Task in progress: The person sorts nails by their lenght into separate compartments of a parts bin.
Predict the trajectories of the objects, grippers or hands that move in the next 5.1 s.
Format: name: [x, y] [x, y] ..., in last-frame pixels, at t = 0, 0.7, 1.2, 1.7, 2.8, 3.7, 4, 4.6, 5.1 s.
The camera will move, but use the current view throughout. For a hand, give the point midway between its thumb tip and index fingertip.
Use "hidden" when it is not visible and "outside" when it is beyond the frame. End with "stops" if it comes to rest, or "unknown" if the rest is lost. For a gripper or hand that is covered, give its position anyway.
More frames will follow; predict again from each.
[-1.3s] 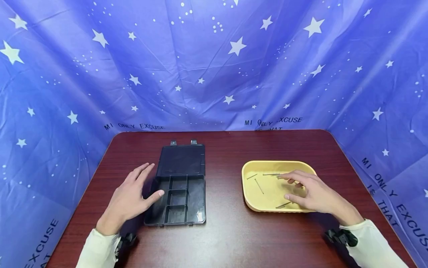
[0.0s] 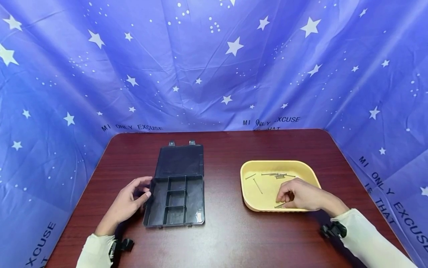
long metal nail: [282, 204] [279, 204] [279, 202] [277, 194] [280, 179] [266, 168] [257, 168] [239, 150] [233, 146]
right hand: [284, 207] [284, 206] [285, 204] [285, 195] [284, 182] [270, 172] [260, 170] [242, 152] [235, 146]

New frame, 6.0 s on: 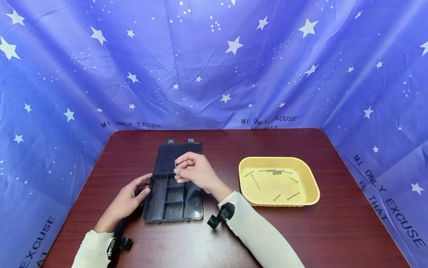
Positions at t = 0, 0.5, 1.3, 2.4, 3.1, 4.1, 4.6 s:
long metal nail: [177, 170] [162, 188] [155, 197] stops
right hand: [178, 169] [163, 187] [172, 178] [235, 164] [265, 173] [278, 194] [279, 200]

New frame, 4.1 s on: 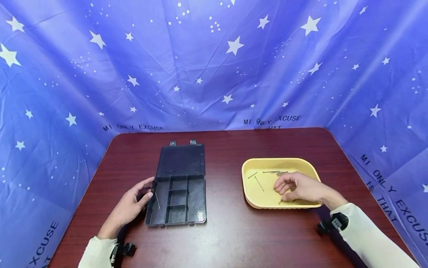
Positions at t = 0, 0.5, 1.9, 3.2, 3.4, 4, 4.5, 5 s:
short metal nail: [280, 201] [279, 199] [276, 192] [260, 158] [258, 150] [254, 134] [244, 139] [210, 162]
right hand: [283, 196] [283, 202] [280, 195] [263, 160] [261, 153] [257, 136] [246, 141] [213, 164]

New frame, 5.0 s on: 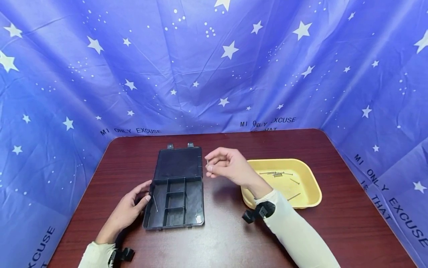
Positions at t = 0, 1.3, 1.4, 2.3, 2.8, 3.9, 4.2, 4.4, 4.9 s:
short metal nail: [207, 163] [187, 200] stops
long metal nail: [294, 197] [294, 197] [294, 197] [294, 197] [294, 197] hidden hidden hidden [283, 193]
right hand: [210, 166] [202, 184] [205, 182] [250, 172] [272, 176] [286, 195] [285, 193] [287, 193] [284, 194]

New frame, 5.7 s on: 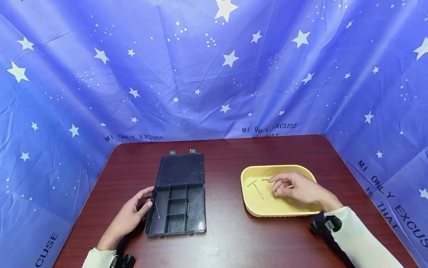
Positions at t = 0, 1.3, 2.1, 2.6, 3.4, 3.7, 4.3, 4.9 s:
long metal nail: [275, 192] [269, 152] [260, 144] [230, 162] [188, 183] [172, 195] [161, 206] [159, 212]
right hand: [276, 189] [272, 143] [264, 132] [231, 152] [187, 173] [170, 186] [159, 197] [164, 195]

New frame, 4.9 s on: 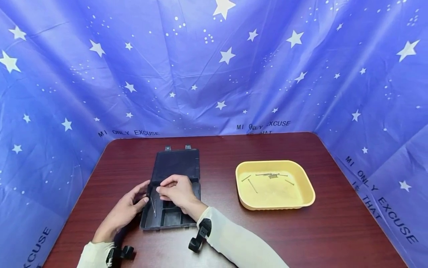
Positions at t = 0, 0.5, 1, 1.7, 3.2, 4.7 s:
long metal nail: [253, 186] [253, 186] hidden hidden [252, 187] [253, 162]
right hand: [160, 189] [183, 184] [221, 176] [251, 176] [256, 189] [255, 161]

